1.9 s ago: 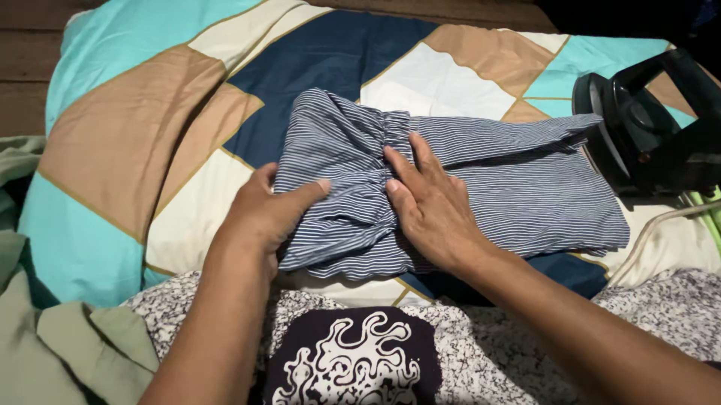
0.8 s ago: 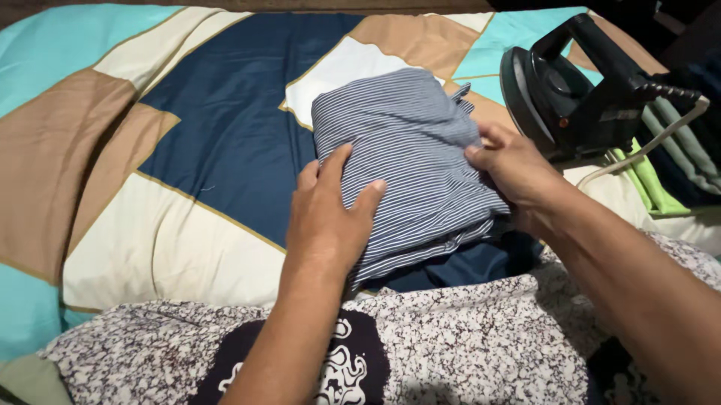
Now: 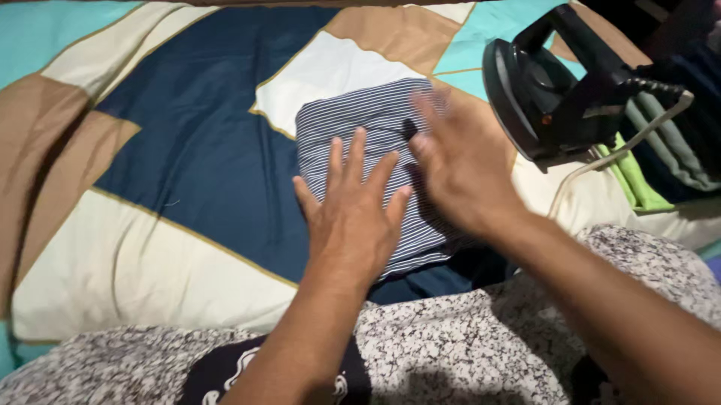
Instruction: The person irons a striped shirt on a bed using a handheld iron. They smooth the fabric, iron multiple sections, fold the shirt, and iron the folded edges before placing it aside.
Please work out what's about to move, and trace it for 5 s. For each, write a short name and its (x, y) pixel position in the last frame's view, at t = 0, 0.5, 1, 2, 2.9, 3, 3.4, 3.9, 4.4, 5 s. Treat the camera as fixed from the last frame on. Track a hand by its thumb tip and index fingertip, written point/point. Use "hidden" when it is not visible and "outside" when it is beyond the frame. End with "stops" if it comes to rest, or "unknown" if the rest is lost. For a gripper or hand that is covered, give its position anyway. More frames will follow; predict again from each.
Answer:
black clothes iron: (554, 92) (554, 92) (554, 92) (555, 106) (400, 166) (390, 191) (395, 174) (416, 162) (419, 147) (428, 154)
left hand: (408, 191)/(397, 148) (414, 99)/(403, 89) (425, 82)/(428, 71) (346, 187)/(308, 156) (308, 199)/(297, 184) (303, 200)/(293, 186) (301, 205)/(294, 192) (348, 217)/(327, 177) (337, 225)/(328, 186) (341, 215)/(349, 190)
right hand: (426, 151)/(425, 111) (432, 170)/(438, 133) (437, 180)/(438, 142) (573, 31)/(577, 53) (385, 94)/(393, 99) (380, 133)/(382, 118) (373, 113)/(386, 101) (408, 88)/(431, 76) (410, 77)/(430, 60) (415, 71)/(420, 33)

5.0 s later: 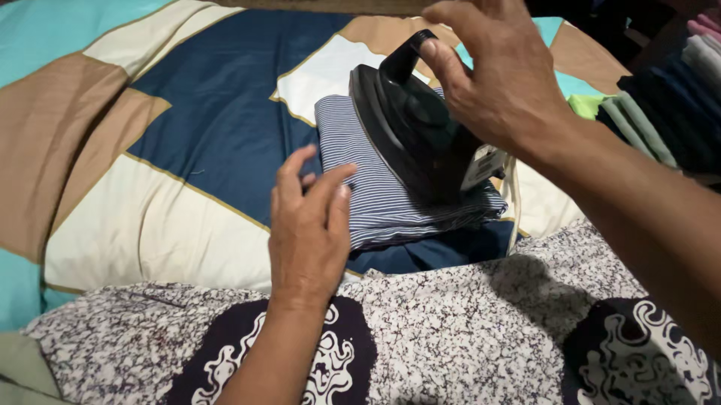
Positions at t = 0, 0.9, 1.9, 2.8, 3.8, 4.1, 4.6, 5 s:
black clothes iron: (428, 126) (434, 121) (434, 121) (434, 121) (434, 121) (424, 139) (393, 168) (380, 181)
left hand: (346, 189)/(354, 166) (412, 285)/(401, 199) (403, 280)/(394, 205) (395, 258)/(376, 175) (272, 152)/(277, 163) (234, 181)/(239, 117) (220, 167)/(234, 156) (226, 190)/(228, 141)
right hand: (420, 54)/(426, 22) (370, 235)/(365, 226) (358, 224)/(361, 219) (351, 203)/(370, 207) (428, 24)/(450, 17) (422, 72)/(430, 94) (392, 126)/(384, 108) (368, 138)/(369, 110)

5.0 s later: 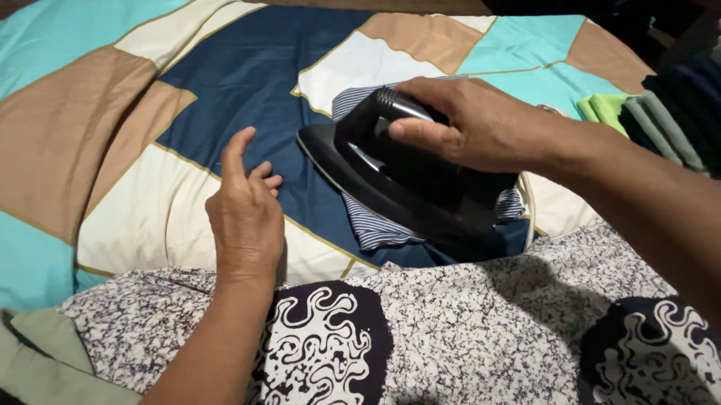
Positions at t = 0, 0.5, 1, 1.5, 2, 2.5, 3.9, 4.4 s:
blue and white striped shirt: (381, 219) (381, 219) (381, 219) (381, 219) (434, 142) (481, 119) (438, 143) (410, 177)
black clothes iron: (408, 169) (429, 145) (474, 126) (558, 116) (577, 100) (577, 100) (577, 100) (564, 109)
left hand: (245, 178)/(248, 129) (364, 196)/(360, 163) (366, 196)/(362, 166) (370, 176)/(335, 147) (402, 185)/(348, 138) (376, 179)/(346, 163) (367, 157)/(357, 177) (396, 181)/(368, 146)
right hand: (391, 128)/(390, 100) (429, 87)/(444, 75) (473, 65)/(494, 45) (563, 60)/(588, 56) (478, 154)/(512, 123) (525, 92)/(521, 89) (439, 227)/(441, 214) (582, 75)/(603, 56)

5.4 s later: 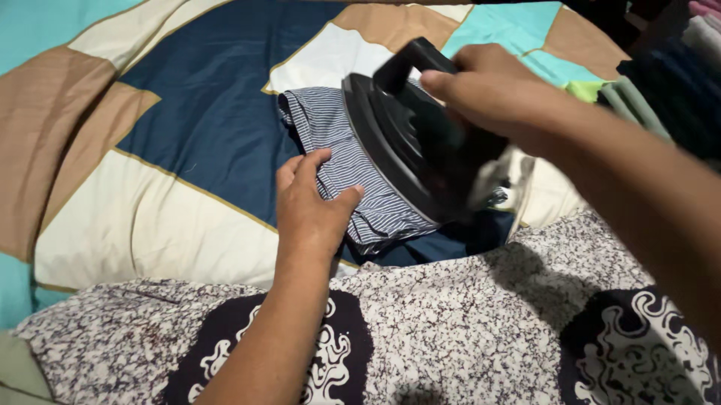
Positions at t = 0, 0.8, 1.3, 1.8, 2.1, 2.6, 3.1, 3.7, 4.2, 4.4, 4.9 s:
black clothes iron: (428, 137) (403, 139) (410, 126) (483, 150) (429, 142) (442, 188) (410, 142) (405, 155) (389, 145) (381, 138) (374, 132)
left hand: (359, 192)/(328, 154) (342, 187)/(317, 166) (334, 194)/(325, 163) (336, 194)/(323, 164) (334, 185)/(310, 156) (280, 185)/(267, 163) (291, 173)/(307, 181) (266, 180)/(254, 134) (270, 116)/(295, 135) (281, 113)/(300, 131) (272, 138)/(268, 69)
right hand: (427, 80)/(446, 97) (387, 75)/(396, 68) (406, 67)/(419, 46) (496, 95)/(494, 86) (429, 87)/(426, 67) (448, 155)/(442, 128) (392, 81)/(404, 77) (392, 100)/(402, 108) (378, 83)/(374, 90) (373, 73)/(372, 67) (361, 54)/(367, 39)

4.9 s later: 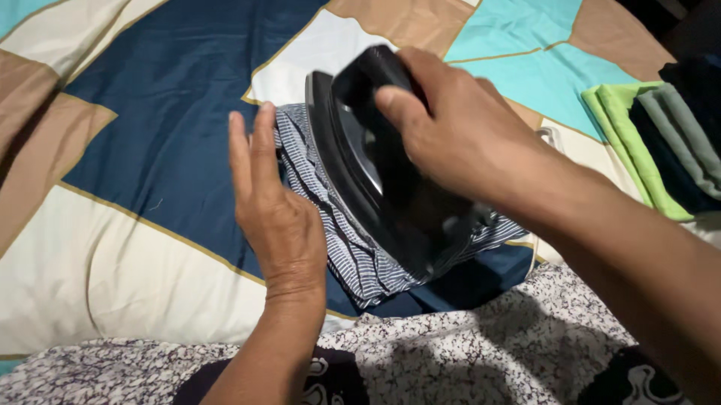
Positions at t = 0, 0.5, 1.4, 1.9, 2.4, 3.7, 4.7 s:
black clothes iron: (389, 166) (396, 169) (392, 169) (439, 116) (496, 151) (464, 203) (467, 178)
left hand: (270, 178)/(263, 104) (306, 157)/(317, 176) (273, 164)/(263, 133) (324, 187)/(333, 167) (316, 184)/(306, 166) (291, 162)/(288, 141) (338, 167)/(328, 152)
right hand: (377, 85)/(383, 61) (395, 100)/(403, 78) (389, 105)/(389, 71) (433, 51)/(444, 10) (526, 80)/(508, 69) (487, 154)/(471, 113) (490, 120)/(466, 98)

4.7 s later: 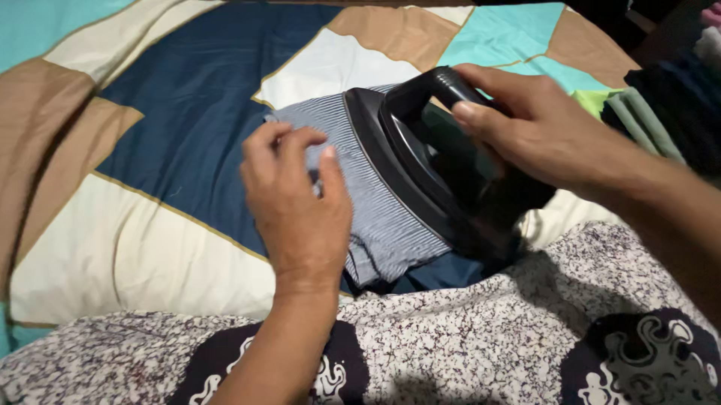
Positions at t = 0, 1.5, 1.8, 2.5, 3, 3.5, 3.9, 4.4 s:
black clothes iron: (445, 166) (381, 135) (386, 164) (400, 205) (407, 160) (390, 144) (394, 172) (454, 123)
left hand: (329, 157)/(320, 143) (317, 199)/(297, 166) (311, 199)/(294, 169) (297, 181)/(280, 159) (334, 194)/(323, 201) (323, 204)/(316, 177) (321, 205)/(306, 169) (324, 203)/(309, 167)
right hand: (461, 113)/(443, 95) (361, 77)/(355, 62) (374, 105)/(365, 79) (398, 159)/(397, 121) (395, 96)/(405, 83) (372, 70)/(384, 56) (387, 116)/(393, 89) (452, 44)/(463, 42)

